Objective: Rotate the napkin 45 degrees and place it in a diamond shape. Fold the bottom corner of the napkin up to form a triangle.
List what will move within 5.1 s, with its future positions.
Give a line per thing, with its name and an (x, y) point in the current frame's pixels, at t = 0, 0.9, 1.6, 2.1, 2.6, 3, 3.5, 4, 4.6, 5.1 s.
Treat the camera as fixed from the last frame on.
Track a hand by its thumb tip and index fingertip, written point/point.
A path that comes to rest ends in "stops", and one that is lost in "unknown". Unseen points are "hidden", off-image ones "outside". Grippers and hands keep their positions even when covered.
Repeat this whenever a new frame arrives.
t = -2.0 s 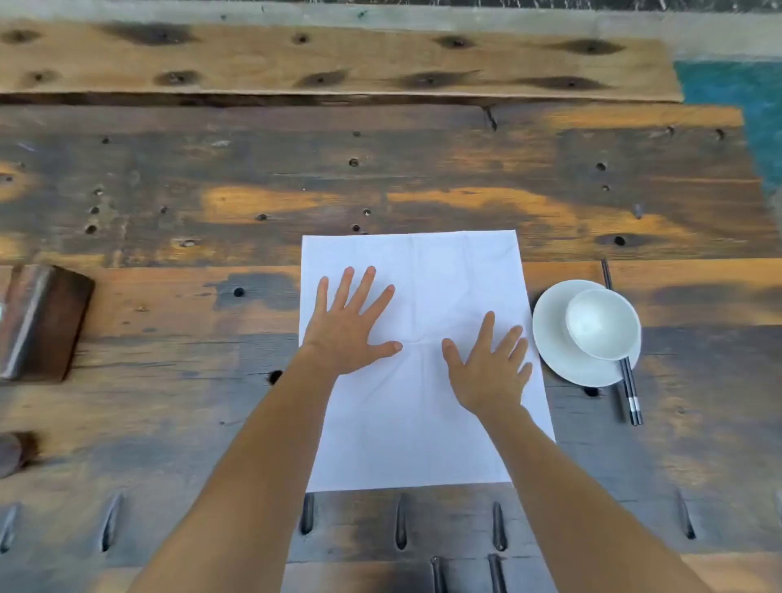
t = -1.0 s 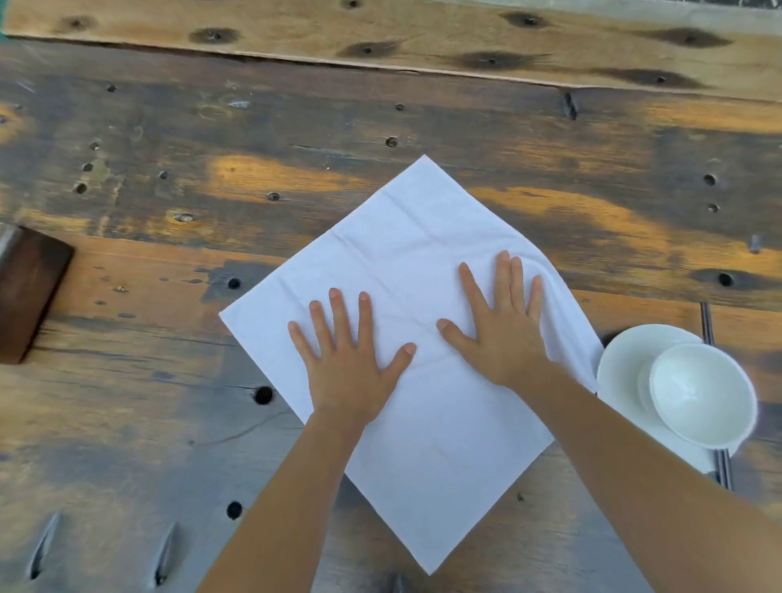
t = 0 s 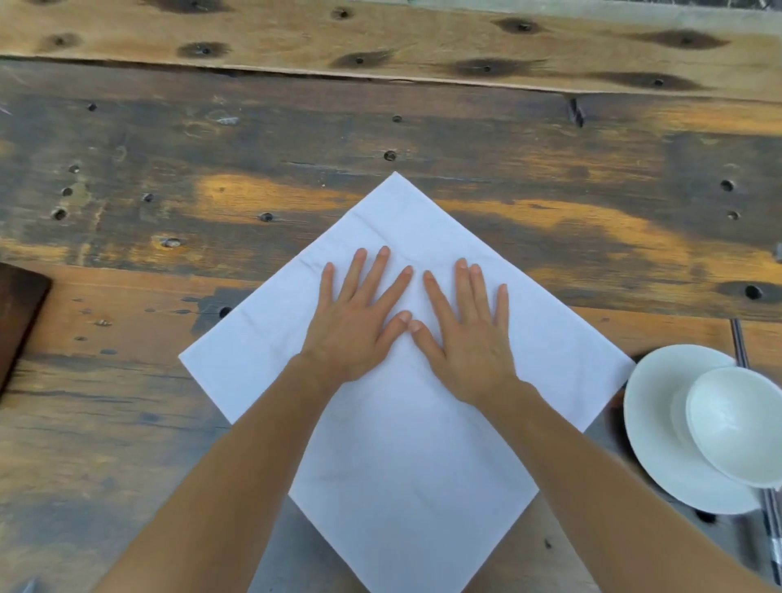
white cloth napkin: (407, 385) (410, 366) (410, 366) (410, 366) (410, 366) (410, 366) (410, 366) (400, 384) (382, 402) (386, 370)
left hand: (401, 314)/(401, 269) (398, 257)/(401, 219) (397, 257)/(397, 218) (412, 415)/(399, 357) (414, 416)/(401, 357) (447, 510)/(432, 441) outside/(403, 525) (366, 592)/(381, 560) (332, 458)/(348, 468) (341, 267)/(310, 292)
right hand: (419, 321)/(434, 276) (450, 285)/(464, 241) (452, 286)/(467, 240) (449, 288)/(466, 242) (446, 392)/(458, 342) (471, 387)/(489, 335) (447, 560)/(440, 515) (433, 587)/(425, 575) (418, 437)/(416, 439) (404, 254)/(414, 273)

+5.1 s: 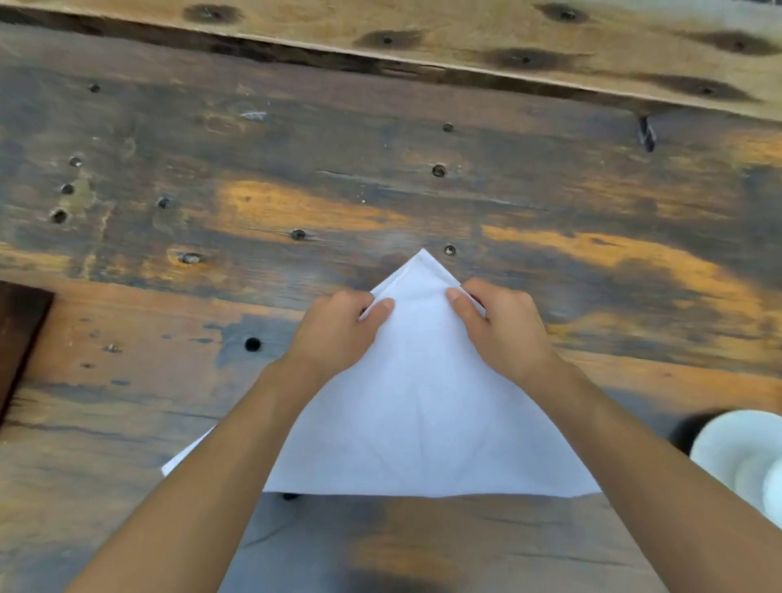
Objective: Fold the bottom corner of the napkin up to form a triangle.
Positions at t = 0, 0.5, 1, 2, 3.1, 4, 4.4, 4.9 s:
white cloth napkin: (418, 403) (421, 404) (419, 404) (419, 395) (413, 381) (408, 379) stops
left hand: (383, 299)/(349, 328) (391, 301)/(350, 324) (354, 313)/(335, 327) (332, 353)/(321, 317) (237, 342)/(223, 298) (332, 424)/(316, 366) (369, 453)/(362, 397) (279, 453)/(263, 402)
right hand: (455, 291)/(466, 313) (451, 277)/(475, 310) (467, 282)/(480, 301) (459, 300)/(479, 278) (495, 410)/(523, 359) (530, 452)/(563, 403) (470, 452)/(497, 399) (523, 486)/(551, 435)

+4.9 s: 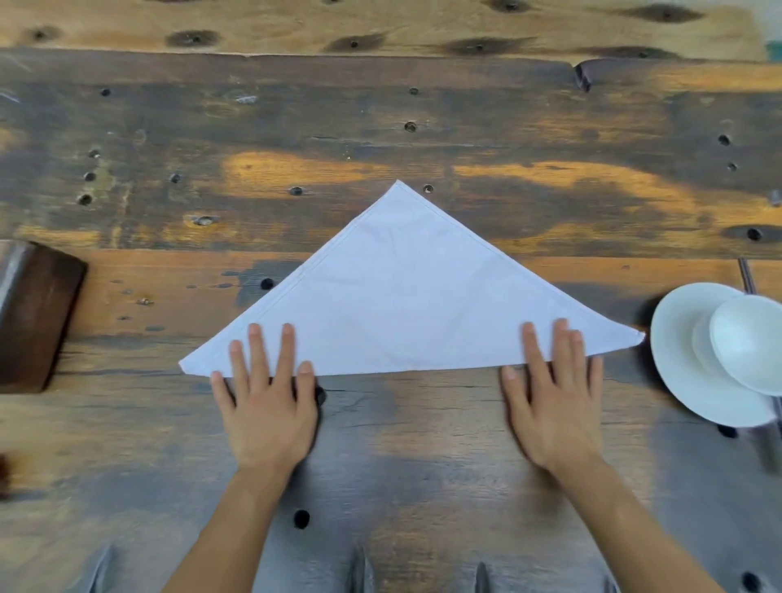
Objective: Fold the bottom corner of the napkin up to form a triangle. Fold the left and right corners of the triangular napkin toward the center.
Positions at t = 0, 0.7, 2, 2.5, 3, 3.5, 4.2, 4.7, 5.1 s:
white cloth napkin: (403, 302) (397, 313) (429, 355) (466, 405) (450, 385) (448, 381) (448, 381) (455, 392) (452, 382)
left hand: (301, 367)/(282, 329) (412, 445)/(393, 391) (411, 433)/(384, 379) (412, 439)/(392, 384) (355, 381)/(316, 344) (316, 314)/(265, 288) (317, 315)/(262, 289) (476, 558)/(476, 504) (480, 560)/(473, 506)
right hand: (515, 369)/(534, 328) (513, 432)/(540, 385) (553, 528)/(583, 468) outside/(500, 543) (414, 491)/(412, 432) (414, 492)/(402, 439) outside (555, 587)/(592, 553) (547, 575)/(571, 574)

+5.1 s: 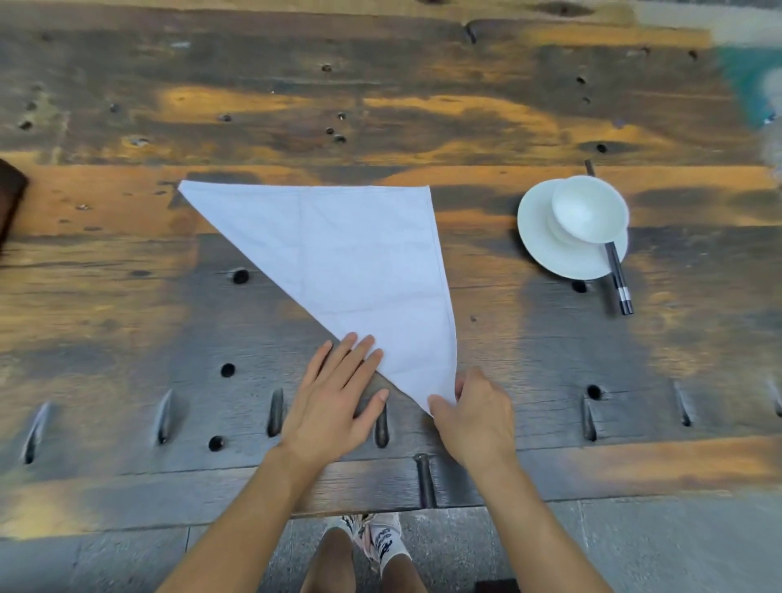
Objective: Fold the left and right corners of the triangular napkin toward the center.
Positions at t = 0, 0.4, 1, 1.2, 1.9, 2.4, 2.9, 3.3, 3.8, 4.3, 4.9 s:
white cloth napkin: (360, 260) (364, 273) (349, 261) (352, 257) (346, 256) (344, 254) (346, 250) (350, 248) (343, 243) stops
left hand: (380, 387)/(376, 350) (376, 381)/(362, 344) (332, 337)/(334, 326) (330, 315)/(331, 318) (334, 295)/(331, 298) (329, 290)/(323, 300) (310, 284)/(306, 267) (306, 289)/(297, 265) (306, 343)/(299, 307) (332, 350)/(305, 305) (335, 344)/(306, 303)
right hand: (435, 395)/(454, 392) (434, 397)/(427, 380) (422, 324)/(422, 327) (430, 240)/(448, 273) (425, 226)/(440, 221) (432, 225)/(444, 217) (440, 229)/(448, 218) (440, 225)/(449, 214) (439, 217)/(448, 215) (307, 333)/(308, 285) (402, 264)/(416, 223)

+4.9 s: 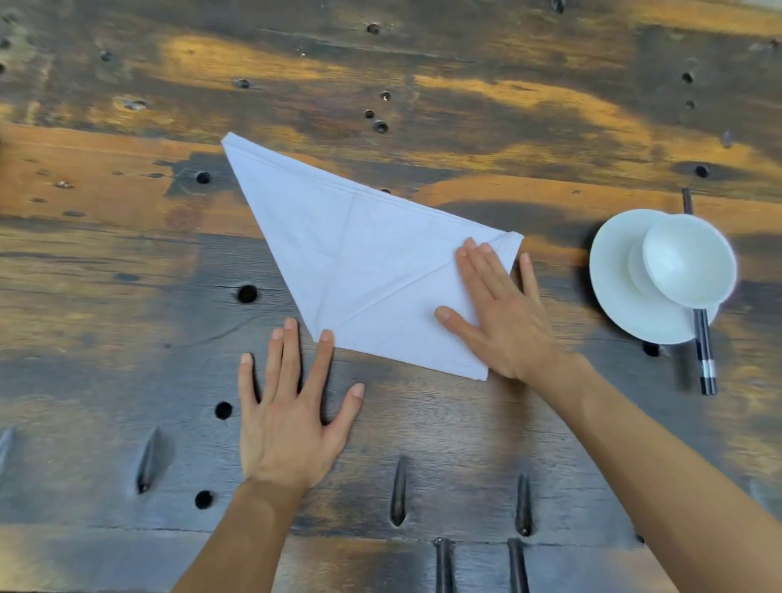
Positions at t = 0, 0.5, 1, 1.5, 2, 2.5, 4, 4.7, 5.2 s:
white cloth napkin: (373, 267) (373, 267) (373, 267) (373, 267) (373, 267) (373, 267) (378, 269) (389, 298) (399, 299)
left hand: (351, 389)/(321, 334) (348, 391)/(320, 334) (353, 387)/(321, 332) (335, 393)/(318, 333) (353, 387)/(321, 331) (379, 364)/(365, 310) (433, 362)/(400, 298) (384, 432)/(347, 310) (377, 356)/(324, 272)
right hand: (444, 306)/(463, 248) (351, 349)/(391, 285) (396, 410)/(453, 359) (296, 398)/(360, 334) (396, 426)/(454, 371) (362, 372)/(389, 307) (454, 318)/(481, 262) (386, 432)/(409, 356) (395, 451)/(423, 377)

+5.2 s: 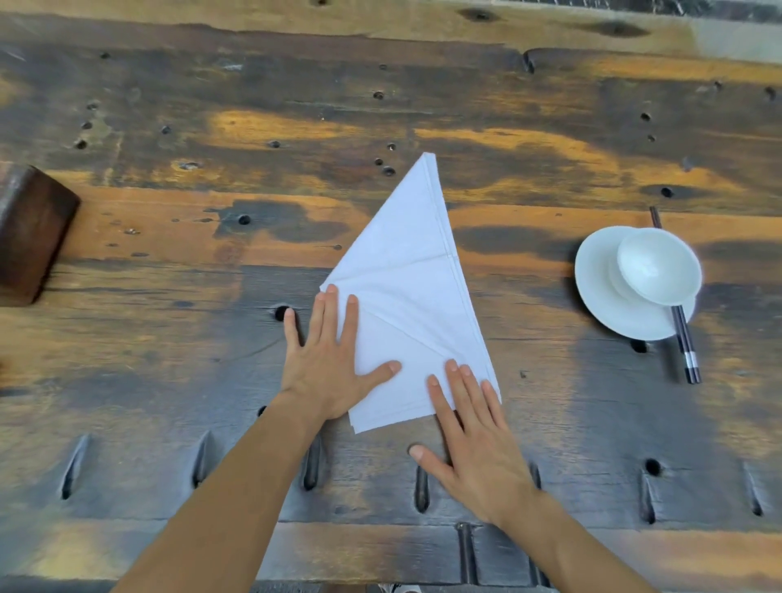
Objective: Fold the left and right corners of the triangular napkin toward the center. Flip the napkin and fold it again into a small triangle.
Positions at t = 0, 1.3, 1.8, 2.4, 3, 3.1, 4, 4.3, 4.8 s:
white cloth napkin: (412, 312) (407, 307) (410, 310) (407, 309) (413, 305) (411, 308) (420, 254) (424, 271) (422, 303)
left hand: (396, 359)/(348, 292) (399, 358)/(356, 315) (379, 325)/(344, 283) (369, 298)/(351, 270) (397, 252)/(377, 218) (398, 239)/(376, 208) (394, 202)/(398, 194) (339, 261)/(352, 246) (333, 271)/(342, 256)
right hand: (416, 443)/(437, 377) (397, 419)/(423, 356) (361, 413)/(392, 342) (459, 394)/(480, 347) (450, 291)/(472, 257) (439, 241)/(466, 203) (434, 137)/(428, 122) (487, 225)/(478, 223) (496, 329)/(485, 324)

